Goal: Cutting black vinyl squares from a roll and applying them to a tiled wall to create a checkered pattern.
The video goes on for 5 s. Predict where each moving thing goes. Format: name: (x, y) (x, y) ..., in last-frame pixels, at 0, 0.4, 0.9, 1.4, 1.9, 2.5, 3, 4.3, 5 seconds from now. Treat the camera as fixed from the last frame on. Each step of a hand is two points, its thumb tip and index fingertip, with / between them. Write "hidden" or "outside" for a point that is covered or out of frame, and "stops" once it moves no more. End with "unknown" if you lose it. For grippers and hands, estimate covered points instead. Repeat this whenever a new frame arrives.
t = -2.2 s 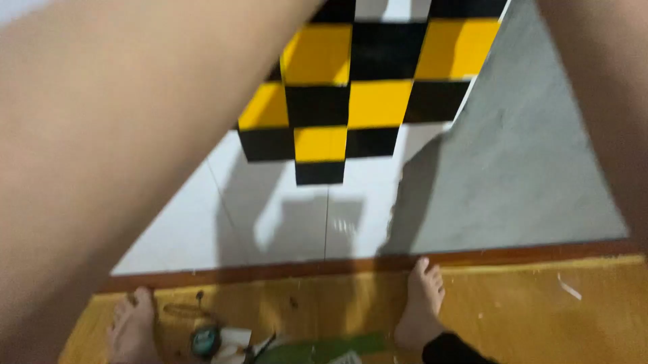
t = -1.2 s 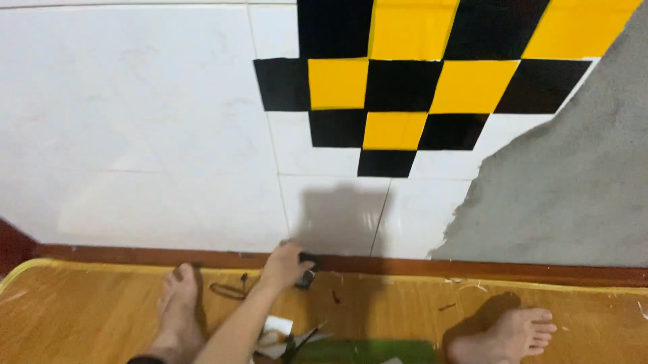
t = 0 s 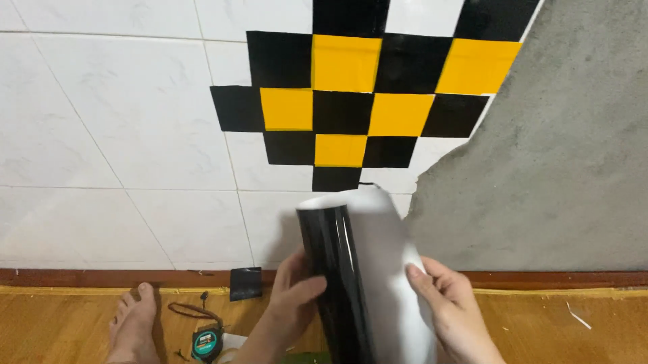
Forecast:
black vinyl roll: (344, 283) (356, 284) outside outside outside outside (431, 351) (342, 323) (420, 328)
left hand: (328, 282)/(340, 239) (303, 255)/(308, 257) (364, 319)/(397, 313) outside outside outside (350, 335)/(373, 310) (343, 346)/(326, 281) outside/(275, 354)
right hand: (410, 268)/(392, 264) (383, 270)/(370, 261) (458, 362)/outside outside outside outside (467, 350)/(465, 310) outside/(485, 312) outside/(486, 320)

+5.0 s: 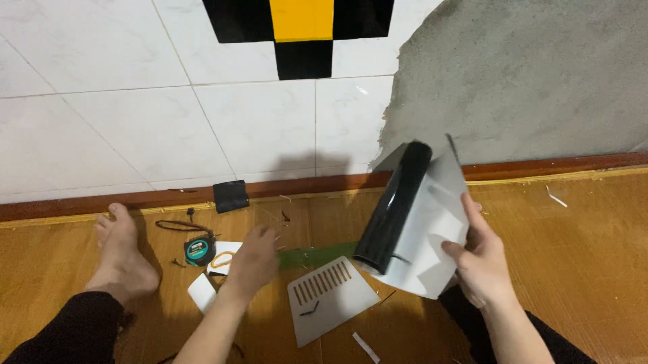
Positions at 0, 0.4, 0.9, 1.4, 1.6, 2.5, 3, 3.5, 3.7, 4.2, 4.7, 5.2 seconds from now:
black vinyl roll: (400, 212) (403, 222) (402, 276) (394, 232) (411, 231) (479, 231) (492, 216) (473, 212) (477, 204) (461, 202) (506, 234) (492, 252)
gold-handled scissors: (223, 263) (247, 286) (239, 253) (303, 211) (326, 220) (417, 272) (409, 280) (389, 302) (396, 299) (407, 297) (448, 363) (459, 295)
green plastic ruler: (314, 255) (317, 262) (309, 267) stops
left hand: (263, 263)/(265, 254) (271, 293)/(263, 263) (280, 261)/(272, 255) (330, 227)/(313, 245) (337, 224)/(330, 240) (374, 291)/(383, 270) (374, 306)/(376, 301) (382, 309)/(383, 302) (381, 335)/(385, 289) (377, 316)/(375, 285) (429, 346)/(411, 293) (422, 339)/(415, 297)
right hand: (445, 246)/(464, 198) (457, 229)/(443, 170) (378, 233)/(402, 227) (394, 231)/(481, 192) (414, 245)/(412, 223) (444, 229)/(491, 214) (441, 226)/(523, 203) (431, 208)/(496, 198) (433, 201)/(503, 191) (418, 201)/(489, 187) (455, 228)/(530, 224) (456, 243)/(515, 243)

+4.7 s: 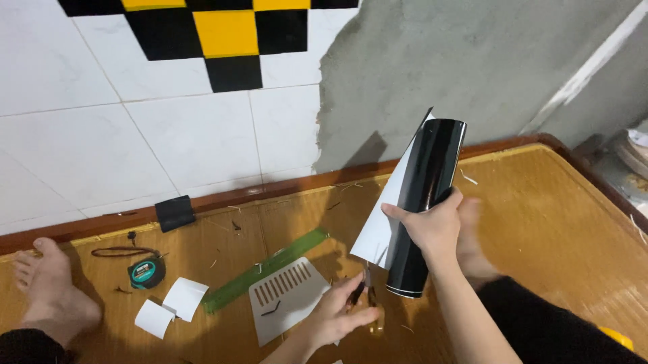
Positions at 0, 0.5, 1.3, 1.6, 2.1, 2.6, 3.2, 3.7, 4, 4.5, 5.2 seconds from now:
black vinyl roll: (423, 204) (420, 224) (420, 232) (422, 230) (417, 232) (410, 235) (407, 237) (399, 241) (398, 243) (396, 245) (390, 253)
gold-handled scissors: (369, 288) (372, 288) (356, 297) (355, 296) (358, 296) (355, 293) (357, 293) (356, 291) (357, 290) (357, 284) (353, 284)
left hand: (377, 310)/(360, 272) (375, 311)/(366, 278) (359, 317)/(360, 305) (357, 318)/(357, 290) (357, 318)/(360, 294) (358, 316)/(355, 311) (357, 313)/(357, 306) (360, 309)/(354, 300) (360, 307)/(357, 301) (364, 299)/(357, 299) (348, 298)/(350, 299)
right hand: (384, 205)/(440, 194) (391, 221)/(437, 214) (408, 229)/(414, 222) (408, 228)/(414, 221) (403, 233)/(408, 226) (396, 237)/(402, 228) (391, 240)/(394, 230) (386, 243)/(390, 233) (386, 244)/(392, 233) (381, 247)/(385, 234) (378, 246)/(383, 237)

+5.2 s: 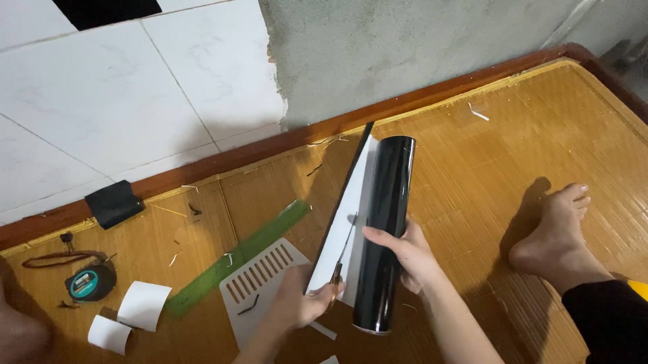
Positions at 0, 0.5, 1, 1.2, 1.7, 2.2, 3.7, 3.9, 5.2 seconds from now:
black vinyl roll: (380, 233) (336, 269) (356, 233) (365, 195) (370, 206) (358, 308) (425, 238) (417, 238) (362, 278)
gold-handled scissors: (338, 267) (312, 239) (284, 248) (342, 290) (283, 240) (318, 259) (344, 271) (339, 267) (286, 266)
left hand: (333, 286)/(336, 284) (267, 271)/(292, 247) (298, 274)/(303, 238) (346, 317)/(348, 303) (318, 253)/(281, 217) (324, 267)/(317, 242) (343, 313)/(333, 278) (349, 301)/(338, 267) (278, 295)/(288, 262)
right hand: (363, 229)/(371, 211) (382, 236)/(368, 235) (391, 225)/(391, 230) (400, 222)/(397, 208) (424, 228)/(420, 211) (360, 258)/(363, 215) (493, 184)/(459, 180) (482, 187)/(448, 181) (444, 245)/(415, 182)

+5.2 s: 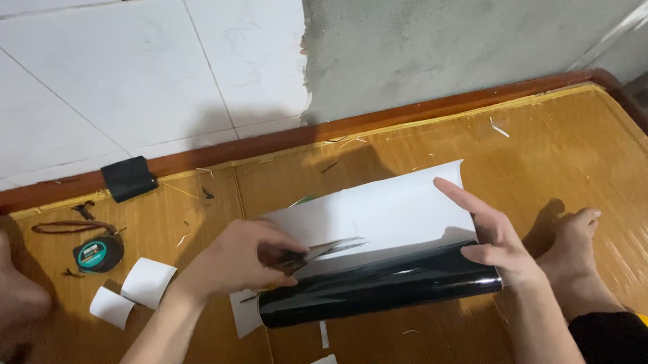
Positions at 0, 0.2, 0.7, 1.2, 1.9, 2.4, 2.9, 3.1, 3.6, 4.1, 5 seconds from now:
black vinyl roll: (377, 278) (366, 274) (352, 273) (348, 278) (338, 282) (335, 285) (331, 285) (328, 285) (323, 287) (318, 287) (316, 290)
left hand: (292, 284)/(303, 254) (276, 272)/(295, 246) (275, 269)/(293, 244) (272, 271)/(292, 248) (278, 273)/(293, 250) (284, 275)/(296, 252) (293, 274)/(301, 255) (289, 272)/(298, 251) (297, 273)/(304, 252) (294, 271)/(305, 253) (299, 274)/(309, 251)
right hand: (466, 254)/(441, 188) (452, 254)/(432, 190) (425, 230)/(422, 190) (416, 237)/(420, 192) (408, 239)/(411, 195) (401, 242)/(403, 200) (396, 242)/(398, 202) (392, 241)/(395, 201) (388, 241)/(390, 201) (383, 243)/(385, 203) (378, 245)/(380, 204)

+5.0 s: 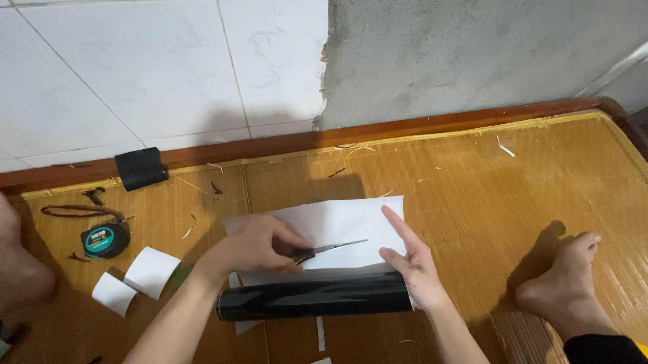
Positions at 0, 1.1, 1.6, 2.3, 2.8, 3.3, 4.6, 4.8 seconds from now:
black vinyl roll: (316, 291) (315, 299) (314, 303) (310, 306) (311, 310) (309, 310) (295, 305) (295, 305)
gold-handled scissors: (312, 253) (323, 256) (324, 258) (327, 259) (329, 262) (331, 261) (253, 215) (268, 223)
white-backed vinyl strip: hidden hidden hidden hidden hidden hidden (302, 237) (311, 259)
left hand: (301, 274)/(312, 252) (315, 278)/(323, 257) (320, 278)/(324, 262) (319, 278)/(325, 265) (323, 279)/(327, 268) (322, 280)/(329, 271) (245, 245)/(257, 217) (260, 253)/(271, 222)
right hand: (380, 251)/(384, 211) (373, 253)/(389, 209) (370, 255)/(385, 210) (365, 258)/(380, 213) (361, 262)/(376, 217) (356, 266)/(373, 219) (349, 248)/(357, 209) (322, 259)/(294, 232)

